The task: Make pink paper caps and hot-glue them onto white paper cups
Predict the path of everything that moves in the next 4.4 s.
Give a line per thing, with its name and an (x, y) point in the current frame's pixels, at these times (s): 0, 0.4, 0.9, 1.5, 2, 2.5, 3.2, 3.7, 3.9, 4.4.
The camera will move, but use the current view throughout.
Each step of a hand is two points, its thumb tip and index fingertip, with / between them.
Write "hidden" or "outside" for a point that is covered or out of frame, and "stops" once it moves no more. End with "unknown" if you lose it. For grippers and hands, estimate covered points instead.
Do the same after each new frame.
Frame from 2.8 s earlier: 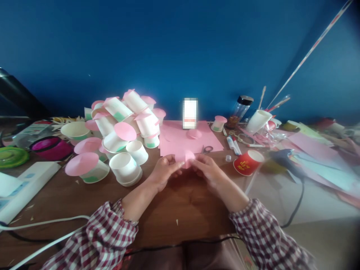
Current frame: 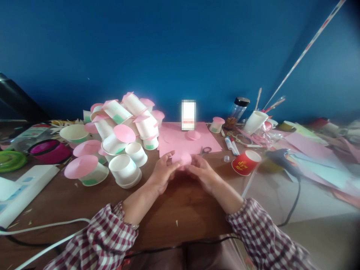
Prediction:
pink paper cap: (182, 160) (182, 164) (181, 163) (183, 160) (196, 133) stops
pink paper disc cap: (166, 140) (166, 140) (166, 140) (166, 140) (166, 140) (166, 140) (166, 140) (179, 154) (181, 162) (181, 173)
left hand: (183, 159)/(177, 151) (184, 161)/(176, 152) (182, 159)/(173, 150) (181, 156)/(174, 150) (178, 158)/(174, 153) (179, 159)/(175, 154) (177, 159)/(175, 154) (176, 157)/(176, 149) (183, 161)/(185, 153) (181, 161)/(180, 161)
right hand: (185, 166)/(186, 160) (184, 167)/(184, 161) (182, 169)/(185, 159) (185, 166)/(187, 158) (198, 137)/(199, 136) (199, 130)/(200, 125) (172, 142)/(170, 132) (177, 165)/(184, 142) (181, 173)/(184, 150) (201, 163)/(194, 160)

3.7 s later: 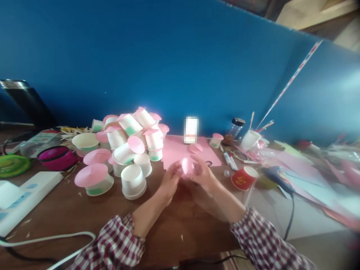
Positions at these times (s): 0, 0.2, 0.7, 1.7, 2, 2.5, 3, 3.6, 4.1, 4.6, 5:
pink paper disc cap: (187, 167) (190, 174) (189, 185) (190, 193) (189, 195) (188, 195) (188, 194) (188, 194) (186, 192) stops
white glue stick: (227, 158) (227, 158) (227, 158) (227, 158) (223, 160) (213, 164) (199, 169) (204, 179) (197, 187) (190, 194) (190, 194)
left hand: (183, 169)/(182, 161) (191, 174)/(191, 166) (188, 174)/(186, 173) (190, 189)/(194, 188) (189, 187)/(190, 189) (184, 187)/(188, 189) (186, 179)/(188, 178) (187, 186)/(187, 187) stops
right hand: (185, 177)/(190, 155) (190, 184)/(191, 163) (207, 176)/(200, 173) (213, 173)/(211, 171) (217, 157)/(219, 154) (223, 152)/(225, 149) (205, 171)/(201, 170) (209, 173)/(206, 174) (197, 187)/(194, 186) (189, 196)/(185, 193) (188, 197)/(184, 194)

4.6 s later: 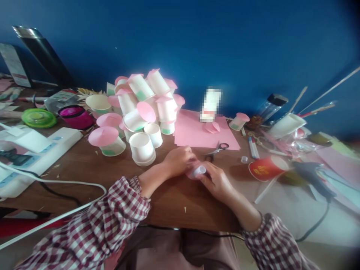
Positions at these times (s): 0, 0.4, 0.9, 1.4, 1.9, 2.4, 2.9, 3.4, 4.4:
white glue stick: (199, 172) (199, 172) (205, 171) (202, 172) (201, 172) (200, 174) (205, 168) (199, 172) (204, 165)
left hand: (199, 163)/(197, 163) (200, 163)/(197, 163) (197, 165)/(196, 162) (199, 164)/(196, 162) (199, 164)/(196, 162) (194, 169)/(197, 164) (193, 167)/(197, 164) (195, 167)/(197, 166) (197, 167)/(197, 167)
right hand: (198, 174)/(194, 170) (197, 175)/(192, 171) (203, 171)/(204, 174) (198, 176)/(199, 174) (198, 177)/(198, 176) (194, 180)/(200, 176) (203, 171)/(204, 172) (196, 177)/(194, 171) (203, 168)/(203, 158)

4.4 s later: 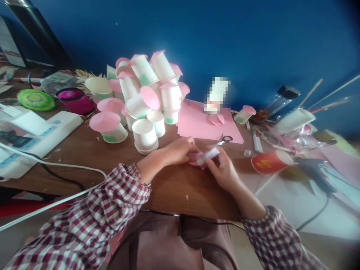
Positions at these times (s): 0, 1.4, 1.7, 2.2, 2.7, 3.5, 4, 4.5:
pink paper disc cap: (196, 159) (198, 162) (196, 161) (196, 161) (196, 161) (199, 161) (202, 147) (216, 139)
white glue stick: (209, 155) (214, 157) (210, 159) (204, 162) (204, 162) (234, 138) (241, 138) (245, 141)
left hand: (200, 158)/(199, 158) (195, 159)/(200, 154) (195, 159)/(201, 154) (197, 159)/(201, 155) (199, 160)/(200, 157) (197, 160)/(203, 152) (202, 142)/(201, 132) (217, 133)/(213, 134)
right hand: (207, 159)/(207, 149) (212, 158)/(212, 154) (209, 165)/(209, 156) (204, 167)/(198, 156) (201, 169)/(201, 160) (234, 140)/(237, 136) (237, 136)/(236, 135) (223, 140)/(221, 146)

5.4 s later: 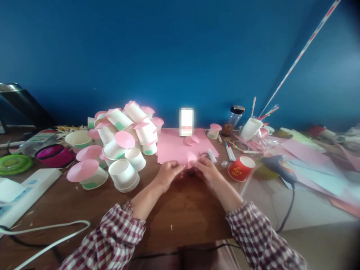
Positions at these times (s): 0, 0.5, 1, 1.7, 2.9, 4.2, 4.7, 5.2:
left hand: (187, 165)/(184, 169) (188, 166)/(186, 168) (190, 166)/(187, 165) (186, 162)/(185, 164) (190, 166)/(186, 160) (185, 163)/(177, 153) stops
right hand: (192, 161)/(195, 164) (191, 161)/(194, 163) (190, 161)/(193, 164) (188, 165)/(188, 169) (189, 163)/(190, 168) (186, 167)/(186, 170) stops

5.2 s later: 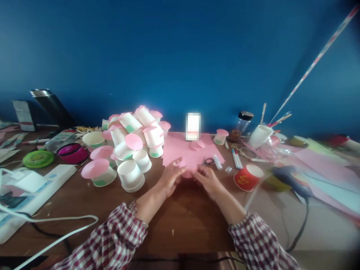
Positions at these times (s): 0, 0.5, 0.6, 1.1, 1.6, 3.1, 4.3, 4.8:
pink paper disc cap: (188, 169) (189, 170) (189, 171) (196, 151) (184, 149) stops
white paper cup: (130, 174) (130, 174) (130, 174) (130, 174) (130, 174) (130, 174) (137, 180) (133, 181)
left hand: (188, 166)/(183, 158) (190, 165)/(183, 157) (191, 165)/(184, 158) (182, 160)/(182, 162) (183, 160)/(183, 164) (185, 198)/(187, 186) (138, 182)/(120, 166) (131, 181)/(116, 164)
right hand: (192, 171)/(193, 176) (195, 168)/(195, 170) (196, 168)/(196, 170) (197, 151)/(201, 150) (193, 166)/(193, 163) (211, 236)/(206, 233) (204, 240)/(200, 235) (203, 239)/(201, 233)

